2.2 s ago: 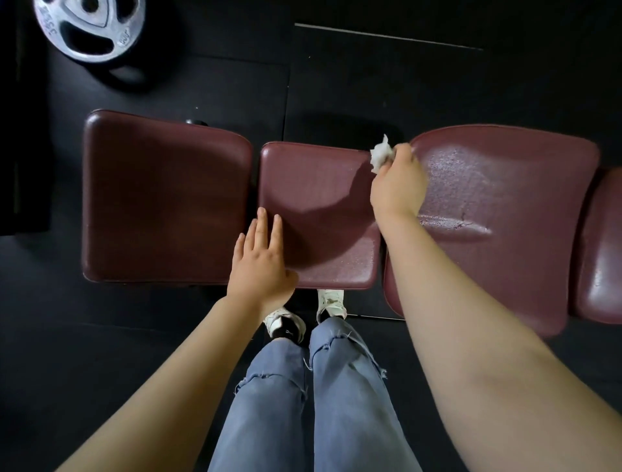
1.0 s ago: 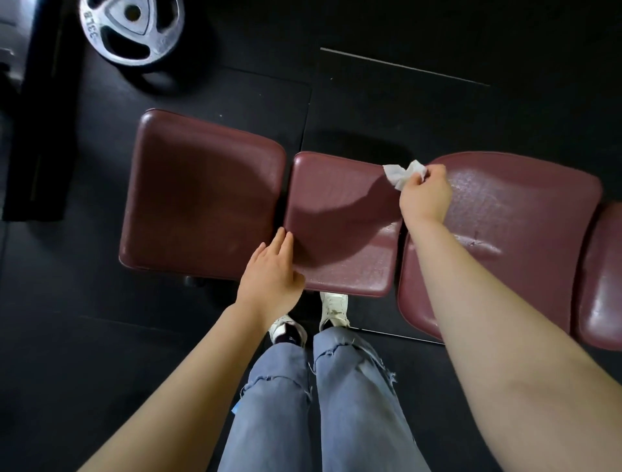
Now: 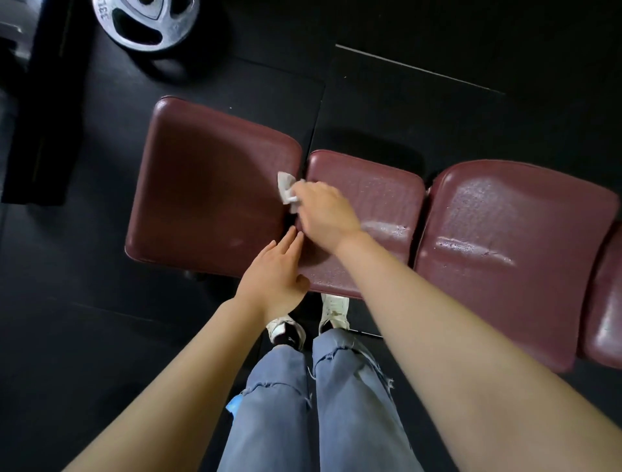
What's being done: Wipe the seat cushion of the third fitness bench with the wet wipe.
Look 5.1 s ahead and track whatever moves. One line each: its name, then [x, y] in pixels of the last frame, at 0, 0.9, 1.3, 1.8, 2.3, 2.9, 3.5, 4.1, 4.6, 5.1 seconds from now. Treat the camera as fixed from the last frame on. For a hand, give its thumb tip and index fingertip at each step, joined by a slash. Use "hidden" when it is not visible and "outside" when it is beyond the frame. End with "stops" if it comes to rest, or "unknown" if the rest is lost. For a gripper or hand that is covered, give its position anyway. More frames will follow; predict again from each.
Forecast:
white wet wipe: [288, 190] [401, 227] [401, 232] [390, 243] [367, 253] [401, 286] [325, 288] [396, 298] [485, 327] outside
left hand: [301, 274]/[302, 224] [290, 298]/[294, 252] [292, 305]/[294, 255] [291, 316]/[290, 265] [287, 322]/[278, 278] [278, 316]/[280, 273] [274, 312]/[277, 273] [310, 313]/[306, 268] [461, 327]/[461, 281] [581, 460]/[619, 463]
right hand: [302, 202]/[296, 198] [404, 235]/[402, 231] [407, 250]/[404, 241] [393, 262]/[388, 256] [373, 273]/[366, 268] [403, 303]/[394, 298] [347, 304]/[335, 303] [404, 313]/[395, 307] [511, 328]/[506, 328] outside

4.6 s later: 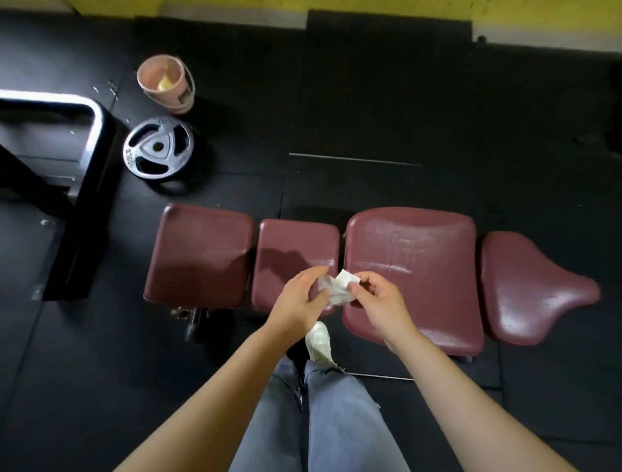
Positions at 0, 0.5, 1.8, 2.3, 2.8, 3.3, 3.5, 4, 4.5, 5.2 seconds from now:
white wet wipe: [338, 288] [388, 308] [484, 255] [472, 215] [438, 216] [362, 236] [451, 230] [372, 237] [344, 261] [378, 264]
left hand: [324, 289]/[325, 267] [364, 329]/[378, 324] [414, 269]/[412, 253] [367, 255]/[361, 233] [356, 253]/[360, 235] [345, 265]/[344, 246] [347, 269]/[345, 249] [345, 280]/[345, 260] [338, 295]/[343, 272] [339, 296]/[341, 274]
right hand: [350, 285]/[346, 285] [396, 318]/[395, 312] [491, 255]/[491, 259] [478, 221]/[478, 214] [450, 224]/[439, 215] [370, 246]/[356, 239] [462, 243]/[452, 229] [384, 246]/[370, 240] [360, 266]/[345, 259] [395, 270]/[376, 266]

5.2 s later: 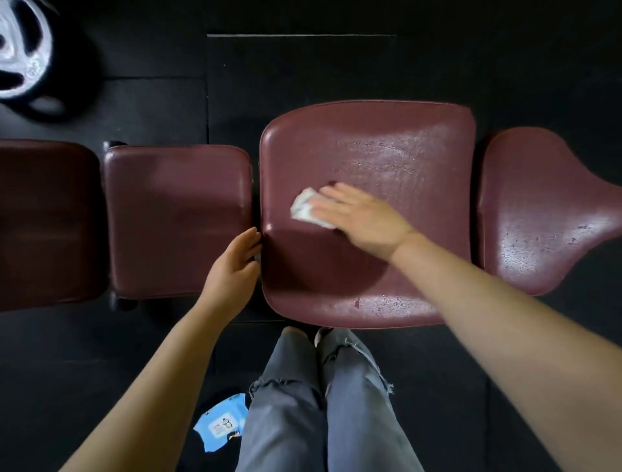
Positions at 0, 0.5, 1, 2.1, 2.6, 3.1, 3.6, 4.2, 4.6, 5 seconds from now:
white wet wipe: [311, 208] [267, 227] [418, 210] [468, 260] [427, 272] [303, 289] [429, 319] [448, 304] [365, 300] [310, 313]
left hand: [249, 266]/[254, 229] [254, 295]/[264, 252] [263, 312]/[266, 266] [253, 333]/[264, 283] [258, 335]/[267, 285] [256, 337]/[263, 289] [264, 339]/[259, 288] [266, 337]/[260, 288] [262, 336]/[259, 288] [259, 336]/[259, 287]
right hand: [338, 215]/[309, 211] [297, 239]/[270, 227] [412, 239]/[407, 220] [475, 295]/[467, 271] [446, 308]/[428, 278] [334, 321]/[306, 293] [409, 347]/[416, 319] [458, 338]/[447, 309] [366, 334]/[363, 305] [344, 322]/[321, 316]

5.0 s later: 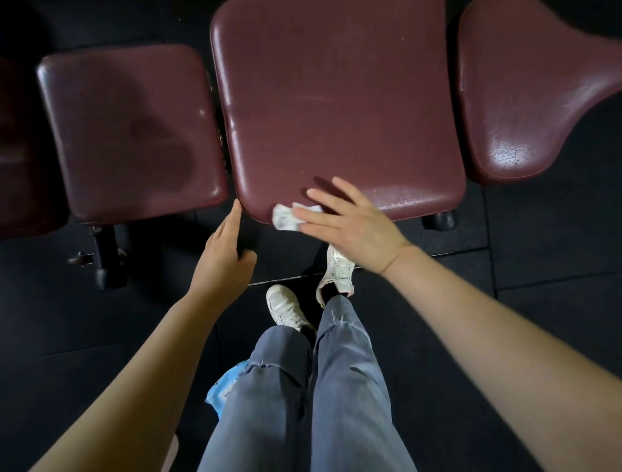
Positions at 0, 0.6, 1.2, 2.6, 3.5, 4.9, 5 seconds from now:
white wet wipe: [293, 217] [475, 200] [235, 203] [266, 193] outside outside [350, 74]
left hand: [242, 251]/[234, 197] [245, 239]/[237, 195] [218, 219]/[223, 189] [229, 202]/[228, 165] [245, 154]/[237, 104] [275, 129]/[272, 76] [278, 127]/[276, 75]
right hand: [331, 222]/[306, 221] [488, 211]/[473, 194] [244, 199]/[242, 201] [296, 201]/[283, 207] outside outside [361, 89]/[360, 60]

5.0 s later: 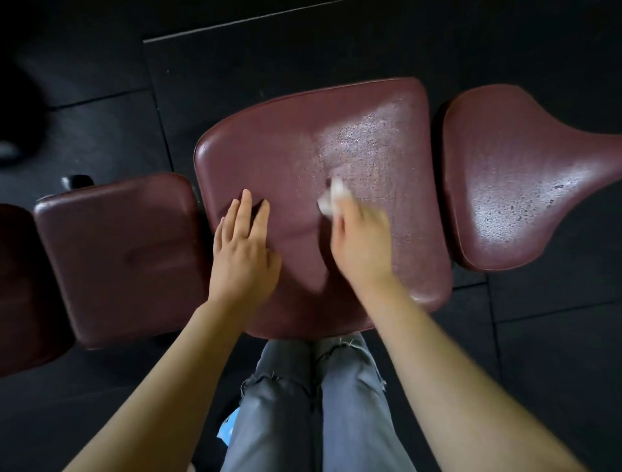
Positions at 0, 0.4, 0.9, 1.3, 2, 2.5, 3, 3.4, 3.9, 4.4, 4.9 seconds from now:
white wet wipe: [332, 198] [333, 119] [408, 249] [404, 190] [436, 233] [419, 74] [456, 283] [519, 295] [613, 258] outside outside
left hand: [264, 252]/[260, 201] [289, 257]/[291, 208] [333, 228]/[333, 189] [349, 237]/[337, 182] [343, 239]/[336, 183] [371, 231]/[378, 188] [370, 230]/[385, 184] [428, 240]/[436, 200] [594, 247]/[607, 246] outside outside
right hand: [344, 212]/[342, 183] [340, 130]/[344, 112] [407, 265]/[409, 252] [412, 203]/[413, 182] [436, 245]/[438, 235] [425, 85]/[422, 79] [460, 291]/[453, 291] [533, 300]/[528, 298] [620, 263]/[613, 259] outside outside

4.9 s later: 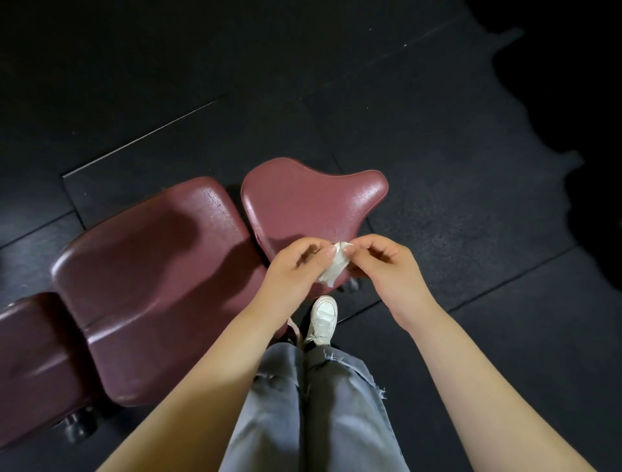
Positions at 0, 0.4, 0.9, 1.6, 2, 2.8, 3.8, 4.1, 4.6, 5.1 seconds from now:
white wet wipe: [335, 262] [325, 270] [301, 268] [244, 167] [307, 286] [309, 269] [277, 163] [337, 241] [340, 185] [348, 188]
left hand: [332, 249]/[338, 251] [295, 248]/[304, 253] [293, 266]/[301, 249] [239, 242]/[242, 223] [236, 249]/[243, 229] [250, 246]/[259, 226] [259, 242]/[267, 219] [268, 247]/[275, 222] [283, 246]/[293, 222] [286, 251]/[297, 228]
right hand: [348, 249]/[343, 253] [350, 255]/[344, 256] [313, 275]/[311, 255] [257, 181]/[239, 174] [345, 298]/[316, 290] [345, 291]/[319, 267] [302, 186]/[290, 160] [356, 269]/[346, 240] [347, 202]/[338, 190] [372, 212]/[364, 187]

